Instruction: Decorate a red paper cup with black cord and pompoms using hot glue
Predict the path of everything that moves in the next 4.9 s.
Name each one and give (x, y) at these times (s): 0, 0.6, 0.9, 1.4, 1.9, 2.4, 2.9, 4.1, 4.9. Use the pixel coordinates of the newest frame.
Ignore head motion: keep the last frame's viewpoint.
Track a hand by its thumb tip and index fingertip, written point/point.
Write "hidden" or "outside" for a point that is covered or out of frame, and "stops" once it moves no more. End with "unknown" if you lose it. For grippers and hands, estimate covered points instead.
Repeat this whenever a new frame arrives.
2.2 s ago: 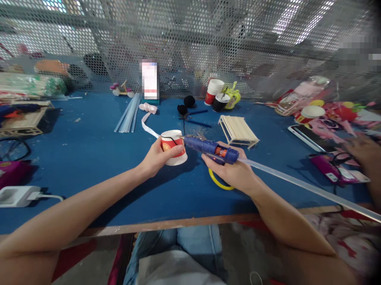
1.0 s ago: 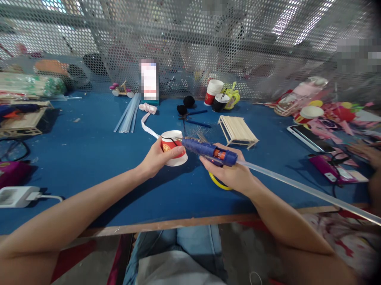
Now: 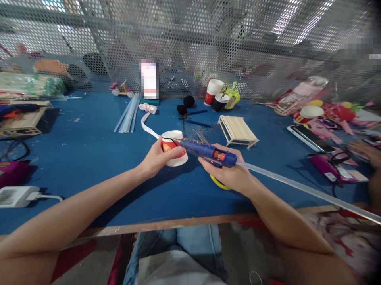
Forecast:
red and white paper cup: (174, 149) (174, 149) (174, 149) (173, 148) (173, 148) (173, 148) (173, 148) (178, 155) (179, 156)
blue hot glue gun: (213, 154) (212, 153) (212, 153) (216, 151) (217, 148) (222, 144) (252, 114) (241, 130) (241, 130)
black cord strand: (174, 141) (174, 141) (174, 141) (173, 141) (172, 141) (173, 142) (175, 141) (181, 146) (185, 148)
left hand: (183, 149)/(179, 137) (183, 149)/(179, 138) (182, 149)/(179, 137) (180, 149)/(178, 136) (179, 148)/(178, 137) (179, 148)/(178, 138) (179, 146)/(178, 138) (183, 156)/(182, 143) (185, 157)/(183, 146)
right hand: (200, 161)/(205, 160) (200, 160)/(205, 161) (200, 160)/(205, 161) (205, 158)/(205, 160) (206, 155)/(205, 157) (207, 152)/(209, 153) (241, 120)/(244, 129) (188, 151)/(191, 150) (194, 148)/(198, 150)

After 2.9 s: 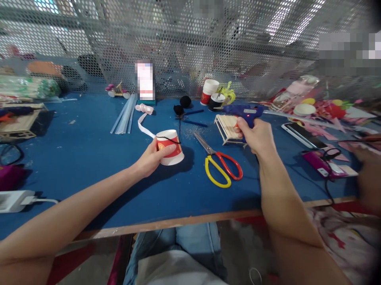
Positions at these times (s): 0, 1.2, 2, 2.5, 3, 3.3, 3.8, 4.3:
red and white paper cup: (170, 148) (175, 155) (176, 156) (177, 157) (177, 159) stops
blue hot glue gun: (246, 113) (234, 128) stops
black cord strand: (171, 141) (178, 146) (182, 148) (183, 149) (182, 152) (182, 153) stops
left hand: (176, 145)/(174, 138) (180, 155)/(179, 143) (181, 156)/(180, 146) (182, 159)/(181, 147) (181, 162)/(182, 149) (181, 164)/(183, 150) stops
right hand: (236, 119)/(239, 128) (185, 150)/(187, 150) (190, 147)/(194, 150) (189, 147)/(193, 149) (190, 150)/(187, 149) (190, 152)/(186, 151) stops

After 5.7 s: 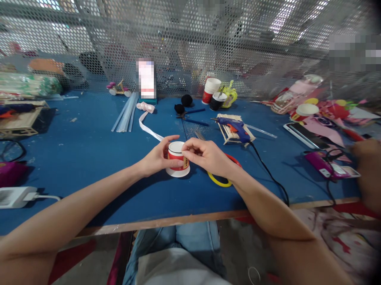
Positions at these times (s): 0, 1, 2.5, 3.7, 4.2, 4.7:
red and white paper cup: (178, 159) (179, 160) (175, 150) (174, 152) (180, 152) (182, 155)
blue hot glue gun: (236, 127) (236, 127) (236, 127) (236, 127) (235, 124) (237, 108)
black yarn ball: (180, 109) (180, 109) (193, 125) (162, 105) stops
black cord strand: (178, 155) (177, 150) (183, 152) (176, 146) (182, 147) (182, 147)
left hand: (184, 164)/(180, 137) (178, 153)/(177, 151) (171, 145)/(167, 144) (171, 150)/(169, 148) (176, 150)/(170, 149) (178, 152)/(178, 141)
right hand: (184, 154)/(183, 155) (182, 152)/(182, 152) (194, 159)/(195, 163) (191, 110)/(189, 112) (233, 131)/(238, 134) (232, 125)/(232, 123)

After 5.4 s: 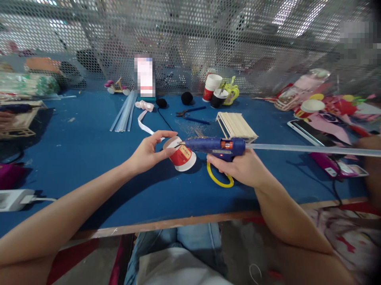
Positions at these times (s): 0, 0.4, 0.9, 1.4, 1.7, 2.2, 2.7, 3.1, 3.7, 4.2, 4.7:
blue hot glue gun: (219, 146) (217, 149) (218, 148) (219, 145) (219, 148) (220, 145) (218, 150) (218, 150) (219, 143) (233, 119) (233, 119)
right hand: (209, 156)/(210, 158) (210, 156)/(208, 159) (212, 156)/(209, 159) (213, 153)/(211, 157) (211, 156)/(210, 160) (212, 154)/(210, 158) (208, 159)/(208, 162) (210, 159)/(210, 162) (211, 154)/(219, 161) (226, 130)/(230, 133) (233, 121)/(241, 127)

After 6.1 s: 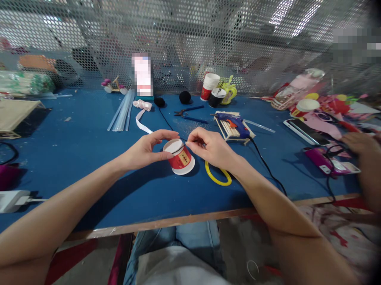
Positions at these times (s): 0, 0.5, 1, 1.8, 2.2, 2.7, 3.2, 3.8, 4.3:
black cord strand: (180, 149) (180, 149) (180, 151) (178, 150) (179, 151) (176, 155) (177, 157) (177, 156) (180, 155)
left hand: (173, 157)/(179, 137) (174, 157)/(179, 137) (172, 158)/(179, 136) (168, 166)/(181, 136) (174, 164)/(178, 133) (179, 165)/(181, 139) (180, 165)/(183, 134) (177, 158)/(182, 136) (174, 158)/(180, 137)
right hand: (189, 145)/(191, 146) (186, 143)/(189, 144) (187, 142)/(179, 144) (185, 146)/(181, 148) (185, 146)/(181, 149) (183, 151)/(178, 153) (184, 152)/(180, 154) (182, 154)/(178, 157) (188, 157)/(189, 156)

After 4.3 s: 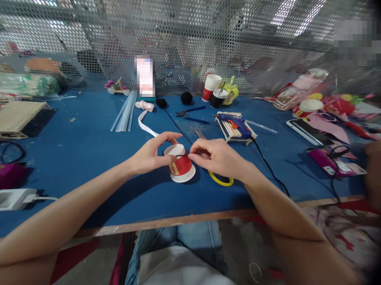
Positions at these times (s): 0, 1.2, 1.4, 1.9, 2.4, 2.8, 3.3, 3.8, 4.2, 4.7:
red and white paper cup: (180, 163) (180, 156) (179, 154) (178, 148) stops
blue hot glue gun: (237, 124) (235, 116) (235, 106) (216, 127) (209, 140) (209, 140) (210, 140) (210, 140) (212, 137) (211, 136)
black cord strand: (182, 155) (182, 153) (182, 149) (179, 141) (176, 139) (176, 140) (176, 143) stops
left hand: (176, 158)/(181, 137) (174, 157)/(178, 134) (173, 153)/(176, 131) (172, 146)/(171, 127) (170, 143)/(169, 127) (171, 143)/(170, 127) (170, 145)/(172, 127) stops
right hand: (190, 157)/(191, 156) (237, 125)/(241, 121) (232, 124)/(235, 121) (206, 142)/(202, 143) (202, 150)/(205, 153) (202, 149)/(201, 149) (203, 149)/(204, 151) (202, 149)/(201, 150) (204, 147)/(209, 153) (204, 147)/(212, 153)

